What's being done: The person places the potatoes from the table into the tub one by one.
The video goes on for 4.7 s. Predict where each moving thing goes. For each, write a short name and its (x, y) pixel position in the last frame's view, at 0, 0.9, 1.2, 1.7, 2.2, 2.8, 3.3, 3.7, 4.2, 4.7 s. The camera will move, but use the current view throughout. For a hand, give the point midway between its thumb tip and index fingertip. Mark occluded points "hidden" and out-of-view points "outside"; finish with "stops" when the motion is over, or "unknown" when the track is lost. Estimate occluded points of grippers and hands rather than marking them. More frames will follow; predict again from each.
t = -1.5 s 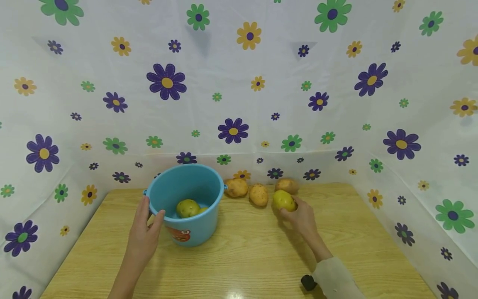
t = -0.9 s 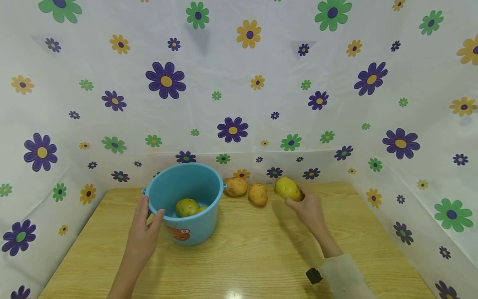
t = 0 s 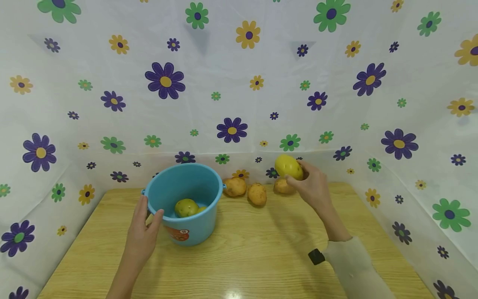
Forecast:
yellow-green potato: (288, 168) (258, 164) (239, 165) (210, 174) (187, 183) (178, 215) stops
right hand: (291, 169) (260, 166) (242, 167) (215, 174) (192, 183) (180, 189) (183, 189) (193, 184) (210, 179) (226, 176)

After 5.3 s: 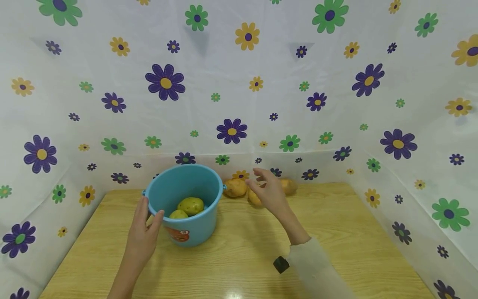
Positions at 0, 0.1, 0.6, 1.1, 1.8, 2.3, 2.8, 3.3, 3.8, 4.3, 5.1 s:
round golden potato: (255, 198) (255, 198) (255, 198) (255, 198) (255, 198) (257, 194) (258, 194) (257, 194) (257, 194) (259, 193) (265, 185)
right hand: (250, 175) (254, 175) (266, 178) (267, 181) (264, 189) (262, 193) (261, 193) (260, 193) (261, 193) (263, 192) (268, 186)

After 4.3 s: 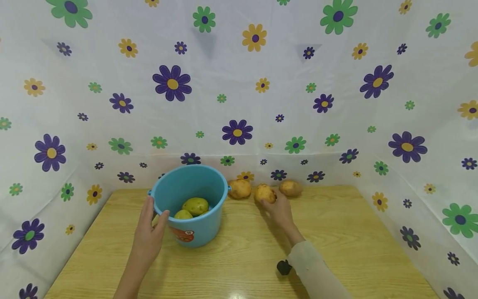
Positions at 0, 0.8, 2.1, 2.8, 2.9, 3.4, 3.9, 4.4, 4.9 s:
round golden potato: (264, 195) (270, 187) (273, 166) (270, 165) (267, 165) (254, 165) (235, 167) (215, 172) (196, 178)
right hand: (267, 194) (273, 187) (275, 167) (272, 167) (270, 167) (257, 166) (238, 167) (219, 171) (200, 177)

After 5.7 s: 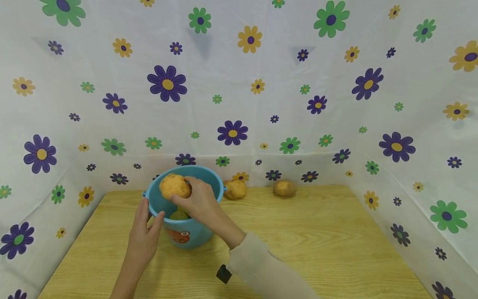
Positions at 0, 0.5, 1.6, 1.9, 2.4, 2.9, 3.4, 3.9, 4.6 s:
round golden potato: (175, 187) (187, 216) stops
right hand: (180, 186) (179, 189) (217, 174) (229, 171) (246, 170) (266, 170) (282, 170) (294, 171) (294, 177)

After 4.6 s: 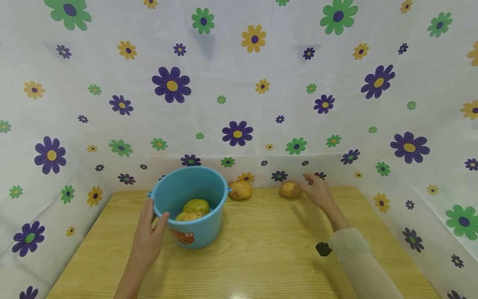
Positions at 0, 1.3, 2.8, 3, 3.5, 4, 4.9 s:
oblong brown potato: (291, 189) (291, 189) (293, 184) (294, 183) (294, 176) (294, 173) (282, 171)
right hand: (300, 178) (295, 187) (296, 185) (297, 183) (298, 176) (298, 173) (285, 173)

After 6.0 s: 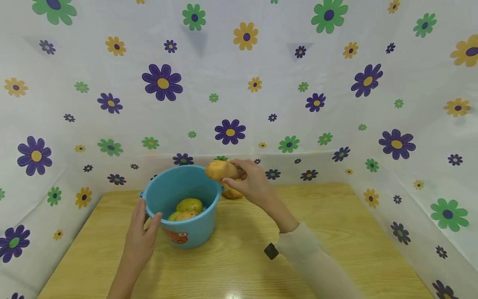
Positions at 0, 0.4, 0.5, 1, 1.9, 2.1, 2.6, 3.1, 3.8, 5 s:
oblong brown potato: (222, 171) (198, 177) (191, 179) (175, 183) (175, 201) stops
right hand: (227, 172) (205, 176) (199, 179) (185, 182) (185, 183) (189, 180) (210, 171) (227, 168) (236, 171) (241, 183)

